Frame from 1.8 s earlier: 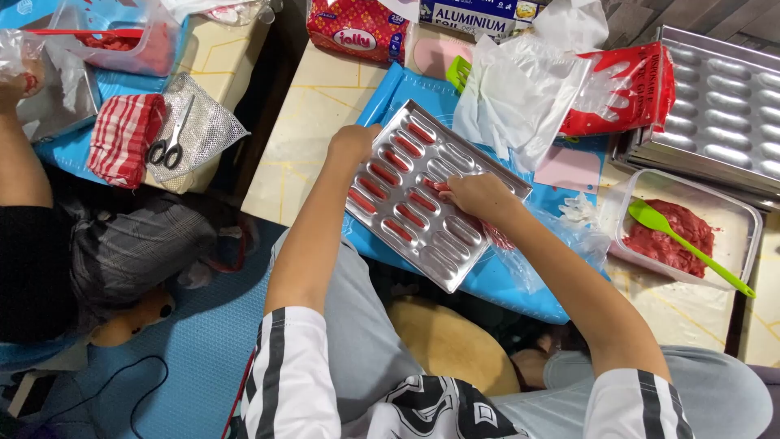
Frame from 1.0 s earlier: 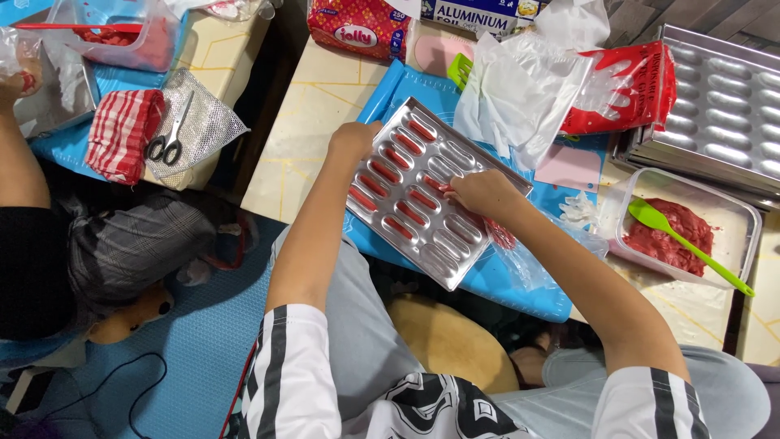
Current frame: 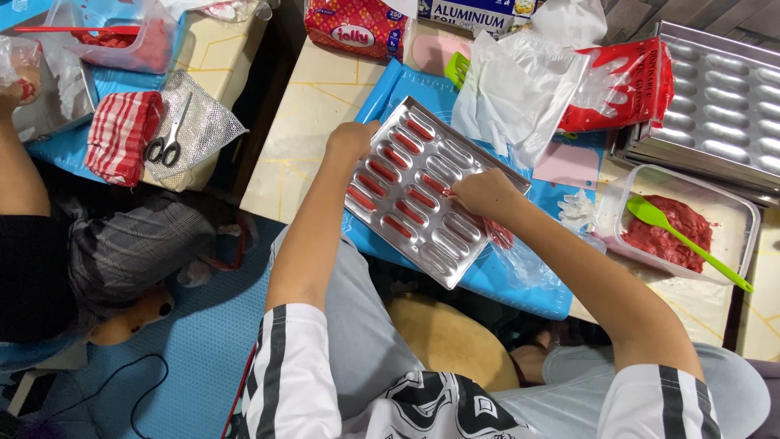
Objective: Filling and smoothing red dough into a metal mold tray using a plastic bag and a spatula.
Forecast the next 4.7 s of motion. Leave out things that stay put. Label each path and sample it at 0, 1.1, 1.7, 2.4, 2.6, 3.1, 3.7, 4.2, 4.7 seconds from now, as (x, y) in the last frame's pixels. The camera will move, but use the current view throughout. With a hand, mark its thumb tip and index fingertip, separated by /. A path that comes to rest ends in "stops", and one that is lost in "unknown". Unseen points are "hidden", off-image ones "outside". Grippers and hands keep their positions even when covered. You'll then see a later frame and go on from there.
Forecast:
right hand: (453, 194)/(463, 197) (444, 167)/(462, 170) (445, 169)/(455, 169) (447, 168)/(455, 173) (447, 169)/(456, 174) (448, 172)/(461, 178) (452, 176)/(464, 182) (461, 181)/(467, 186) (470, 182)/(471, 186)

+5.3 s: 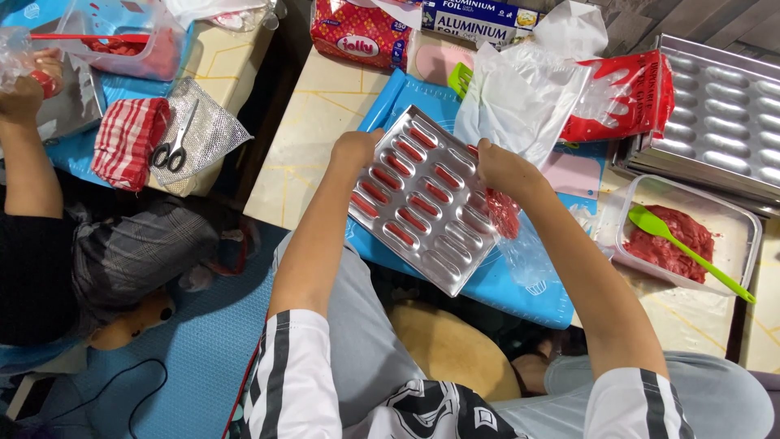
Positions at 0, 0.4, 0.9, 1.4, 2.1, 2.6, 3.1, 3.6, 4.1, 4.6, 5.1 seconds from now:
right hand: (482, 168)/(487, 155) (464, 169)/(476, 154) (484, 174)/(480, 159) (477, 164)/(483, 164) (476, 169)/(479, 168) (473, 172)/(469, 164) (456, 156)/(466, 166) (472, 169)/(474, 169) (475, 171)/(478, 174) (467, 176)/(475, 178) (471, 172)/(482, 167)

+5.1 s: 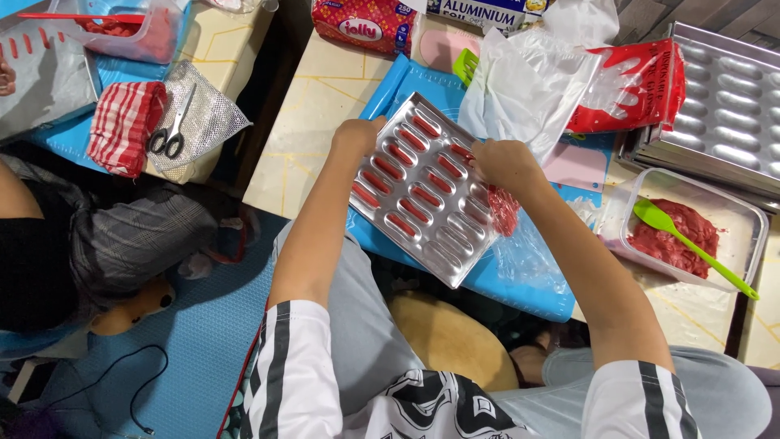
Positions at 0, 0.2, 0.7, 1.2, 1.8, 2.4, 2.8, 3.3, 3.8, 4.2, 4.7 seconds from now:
clear piping bag of red dough: (503, 212) (503, 212) (506, 212) (506, 212) (508, 214) (517, 215) (540, 233) (560, 269) (555, 266) (549, 282) (586, 296)
left hand: (362, 149)/(379, 128) (362, 149)/(380, 129) (362, 150)/(379, 130) (362, 150)/(379, 130) (363, 150)/(379, 131) (370, 148)/(375, 133) (400, 145)/(404, 124) (469, 281)/(490, 280) (496, 294)/(510, 250) (504, 281)/(502, 291) (501, 279)/(500, 273)
right hand: (475, 161)/(485, 156) (469, 159)/(479, 152) (471, 156)/(481, 157) (473, 159)/(483, 159) (479, 164)/(482, 162) (519, 178)/(527, 168) (564, 210)/(566, 205) (595, 243)/(592, 241) (600, 237)/(593, 233) (649, 248)/(653, 245) (656, 259)/(662, 262)

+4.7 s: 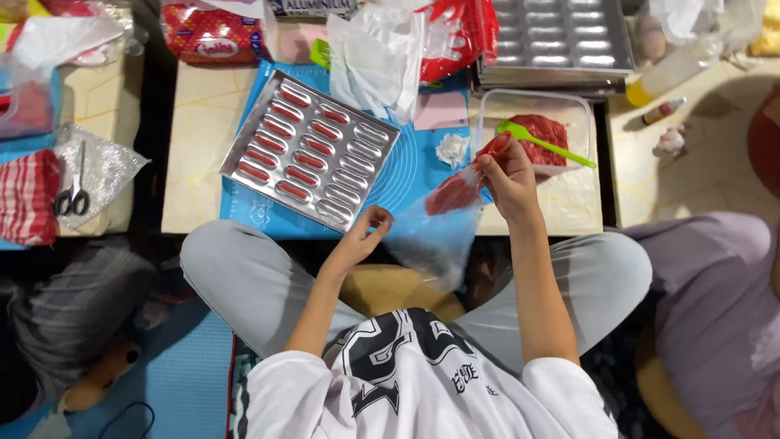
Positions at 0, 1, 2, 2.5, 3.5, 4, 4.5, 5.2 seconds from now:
clear piping bag of red dough: (448, 207) (360, 107) (377, 131) (381, 130) (376, 129) (376, 128) (406, 118) (405, 61)
left hand: (389, 222)/(391, 218) (335, 92)/(356, 75) (384, 143)/(379, 136) (389, 152)/(386, 141) (395, 134)/(387, 137) (354, 83)/(368, 99) (347, 80)/(377, 79) (321, 11)/(388, 23)
right hand: (484, 154)/(492, 155) (442, 177)/(429, 175) (416, 136)/(412, 111) (417, 137)/(414, 135) (406, 151)/(410, 142) (405, 142)/(403, 142) (440, 145)/(440, 146) (428, 121)/(432, 123)

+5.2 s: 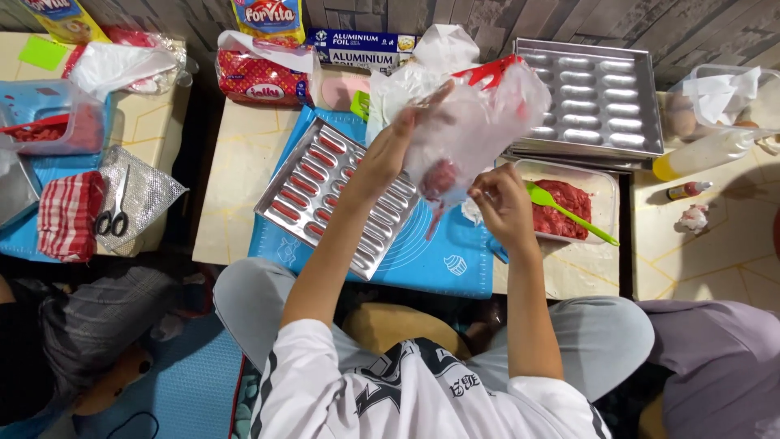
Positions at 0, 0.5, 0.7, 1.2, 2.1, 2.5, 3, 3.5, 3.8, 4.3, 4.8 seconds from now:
clear piping bag of red dough: (463, 140) (467, 146) (470, 134) (449, 146) (471, 147) (474, 148) (478, 153) (483, 155) (501, 168) (486, 127) (464, 193)
left hand: (409, 104)/(460, 115) (419, 136)/(465, 129) (391, 119)/(442, 99) (405, 127)/(457, 111) (443, 225)/(444, 209) (453, 225)/(458, 217) (464, 225)/(464, 222) (438, 207)/(443, 216) (399, 190)/(409, 188) (364, 191)/(376, 191) (383, 196)/(394, 189)
right hand: (470, 188)/(473, 191) (454, 195)/(459, 195) (461, 196)/(464, 194) (461, 199)/(480, 142) (495, 143)/(501, 156) (503, 141)/(505, 150) (507, 138)/(504, 144) (526, 166)/(511, 158) (527, 152)/(517, 132) (514, 95)/(509, 96) (467, 174)/(463, 170)

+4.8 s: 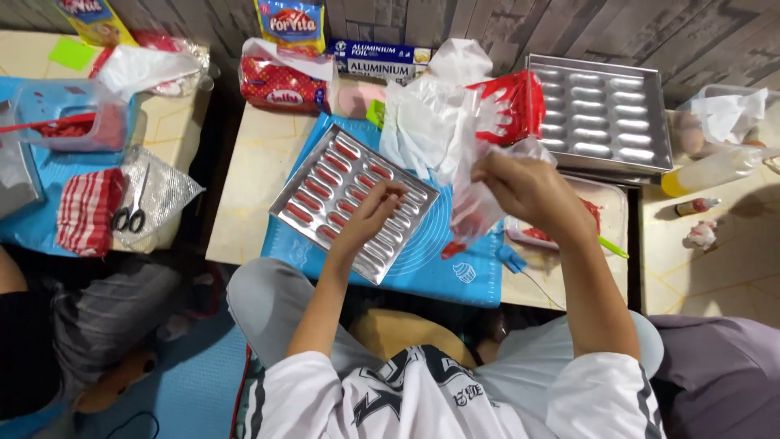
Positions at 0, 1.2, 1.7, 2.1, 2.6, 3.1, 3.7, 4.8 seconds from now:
clear piping bag of red dough: (478, 195) (455, 196) (470, 182) (468, 178) (491, 185) (500, 237) (462, 244) (464, 223)
green spatula: (611, 246) (611, 246) (611, 246) (582, 209) (591, 199) (505, 241) (474, 271) (472, 232)
left hand: (395, 197)/(407, 190) (429, 165)/(433, 164) (446, 186)/(442, 167) (433, 172)/(435, 157) (463, 181)/(465, 163) (478, 222)/(496, 199) (445, 271)/(431, 242) (452, 268)/(454, 264)
right hand: (481, 176)/(477, 172) (478, 234)/(467, 226) (500, 209)/(487, 198) (548, 204)/(558, 184) (608, 222)/(605, 208) (543, 263)/(539, 263) (493, 292)/(485, 277) (480, 242)/(473, 240)

